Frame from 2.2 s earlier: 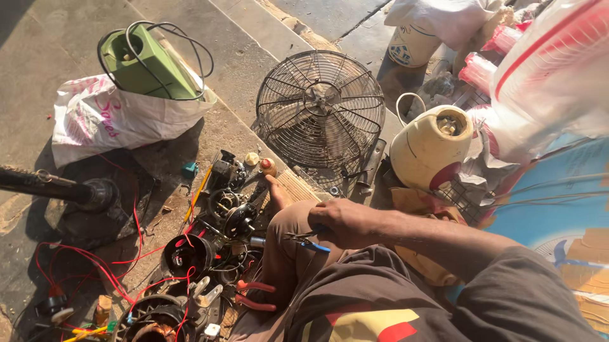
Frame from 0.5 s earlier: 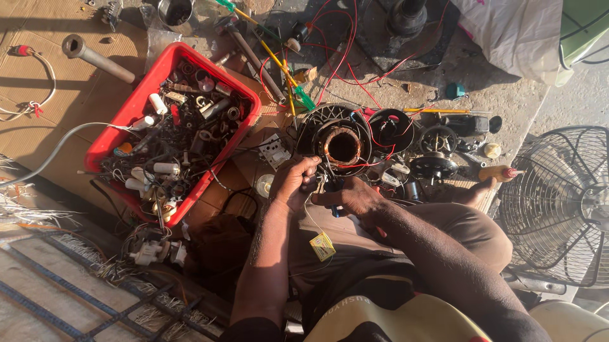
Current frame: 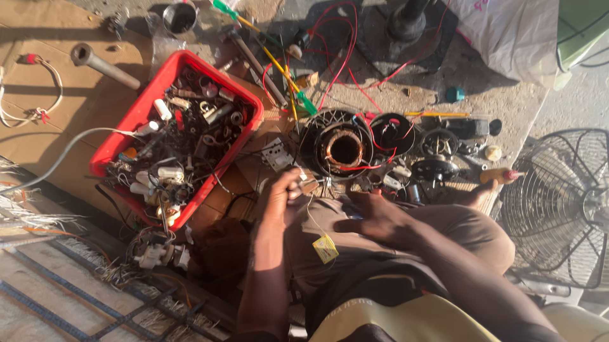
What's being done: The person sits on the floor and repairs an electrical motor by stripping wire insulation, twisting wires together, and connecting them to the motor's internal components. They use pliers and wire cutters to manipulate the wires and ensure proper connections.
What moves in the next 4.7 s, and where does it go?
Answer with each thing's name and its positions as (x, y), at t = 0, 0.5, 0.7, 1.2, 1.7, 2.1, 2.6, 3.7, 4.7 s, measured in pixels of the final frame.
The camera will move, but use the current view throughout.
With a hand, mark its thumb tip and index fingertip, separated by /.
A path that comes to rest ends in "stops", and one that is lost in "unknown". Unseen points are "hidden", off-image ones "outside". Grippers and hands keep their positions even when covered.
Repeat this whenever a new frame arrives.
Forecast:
blue-handled wire cutters: (351, 211) (518, 273) (518, 273) (518, 273) (518, 273) (518, 273) (518, 273) hidden hidden
black motor housing with copper windings: (344, 149) (344, 149) (344, 149) (344, 149) (344, 149) (355, 153) (353, 154) (361, 151) (362, 151)
spool of white thread: (305, 181) (274, 285) stops
piece of white string: (310, 209) (326, 211) (337, 227) (332, 222) (333, 228) (329, 230) hidden (352, 219) (358, 217)
left hand: (298, 166)/(300, 166) (355, 231)/(356, 233) (410, 250)/(408, 246) (382, 230)/(380, 232) (302, 209)/(283, 192) (322, 137)/(307, 131) (312, 165)/(310, 159) (341, 176)/(350, 165) (329, 179)/(347, 164)
right hand: (336, 228)/(343, 200) (449, 279)/(467, 249) (428, 280)/(424, 218) (399, 255)/(395, 250) (402, 248)/(397, 242) (401, 261)/(396, 256) (418, 241)/(410, 221) (371, 176)/(371, 166) (376, 170)/(376, 164)

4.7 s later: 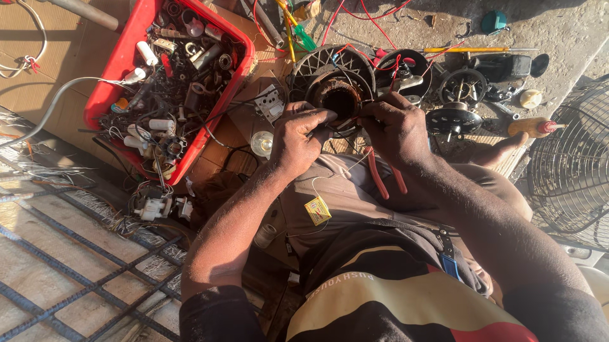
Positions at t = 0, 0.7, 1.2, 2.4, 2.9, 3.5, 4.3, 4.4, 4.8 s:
left hand: (313, 132)/(331, 114) (317, 137)/(333, 118) (316, 133)/(329, 121) (315, 124)/(330, 117) (311, 125)/(327, 118) (336, 129)/(337, 118) (331, 124)/(339, 114) (331, 126)/(340, 115) (342, 132)/(347, 124)

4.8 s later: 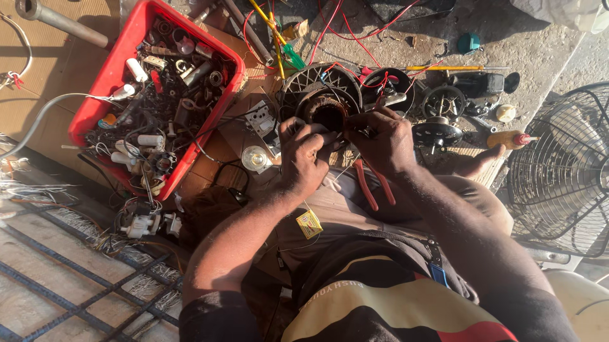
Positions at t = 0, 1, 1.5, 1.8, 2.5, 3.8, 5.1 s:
black motor housing with copper windings: (325, 114) (328, 116) (323, 116) (323, 116) (323, 116) (348, 126) (349, 115)
piece of white string: (335, 179) (325, 182) (320, 183) (332, 183) (325, 188) (365, 186) hidden
left hand: (330, 146)/(334, 139) (342, 143)/(340, 140) (325, 129)/(324, 127) (319, 126)/(317, 121) (290, 133)/(284, 109) (355, 151)/(304, 118) (357, 157)/(317, 124)
right hand: (349, 132)/(350, 120) (351, 135)/(347, 128) (389, 159)/(388, 149) (384, 174)/(380, 170) (358, 179)/(355, 173) (405, 189)/(405, 187) (368, 154)/(366, 137)

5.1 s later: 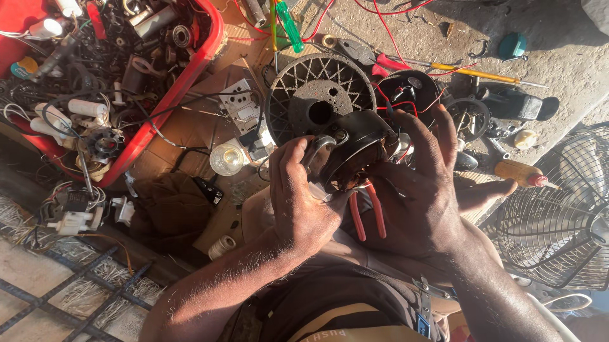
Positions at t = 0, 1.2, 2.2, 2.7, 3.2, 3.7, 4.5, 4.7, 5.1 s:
black motor housing with copper windings: (352, 150) (348, 150) (354, 151) (355, 145) (356, 146) (354, 140) stops
piece of white string: hidden hidden hidden (371, 241) (392, 203) (421, 163) hidden hidden hidden
left hand: (349, 178)/(305, 136) (351, 177)/(309, 136) (353, 181)/(304, 141) (340, 209)/(295, 167) (331, 206)/(289, 171) (337, 204)/(298, 166) (349, 185)/(312, 142) (351, 181)/(313, 138) (360, 178)/(315, 135)
right hand: (364, 182)/(366, 161) (363, 189)/(359, 168) (445, 278)/(451, 263) (408, 279)/(409, 261) (414, 240)/(415, 216) (410, 207)/(411, 181) (379, 183)/(376, 165) (374, 180)/(371, 164) (372, 180)/(365, 162)

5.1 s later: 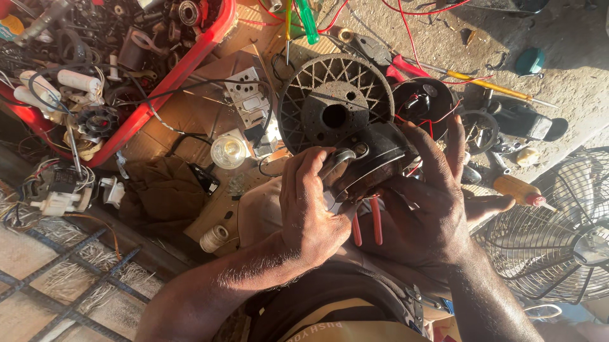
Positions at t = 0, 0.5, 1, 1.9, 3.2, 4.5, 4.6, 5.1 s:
black motor housing with copper windings: (370, 161) (371, 162) (371, 161) (371, 160) (372, 158) (338, 122) (338, 121) (344, 116)
piece of white string: hidden hidden hidden hidden hidden (316, 227) (316, 227) (323, 214)
left hand: (364, 191)/(326, 148) (357, 195)/(326, 149) (359, 194)/(324, 149) (359, 191)/(326, 148) (354, 189)/(324, 141) (318, 154)/(291, 81) (319, 153)/(289, 82) (332, 149)/(284, 66)
right hand: (377, 195)/(372, 177) (373, 196)/(371, 177) (379, 198)/(374, 177) (376, 192)/(362, 173) (377, 194)/(366, 181) (368, 179)/(377, 164) (371, 176)/(375, 163) (369, 166)/(382, 158)

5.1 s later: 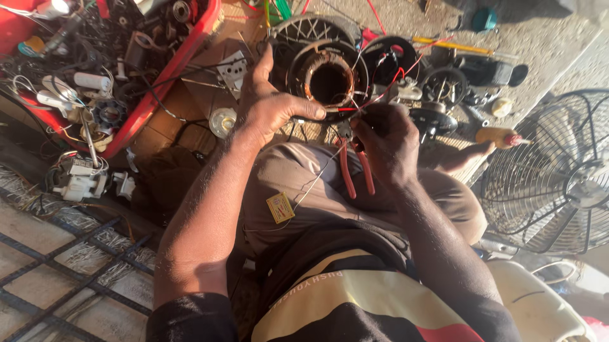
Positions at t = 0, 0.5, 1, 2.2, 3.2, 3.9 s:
piece of white string: (319, 174) (324, 173) (326, 196) (337, 173) (414, 209) hidden
left hand: (320, 112)/(271, 48) (350, 187)/(339, 128) (347, 204)/(343, 198) (364, 209)/(357, 210) (417, 222)/(428, 226) (403, 247)/(409, 227)
right hand: (355, 122)/(366, 115) (377, 182)/(373, 181) (372, 204)/(370, 194) (369, 218)/(368, 207) (446, 229)/(434, 232) (479, 235)/(473, 236)

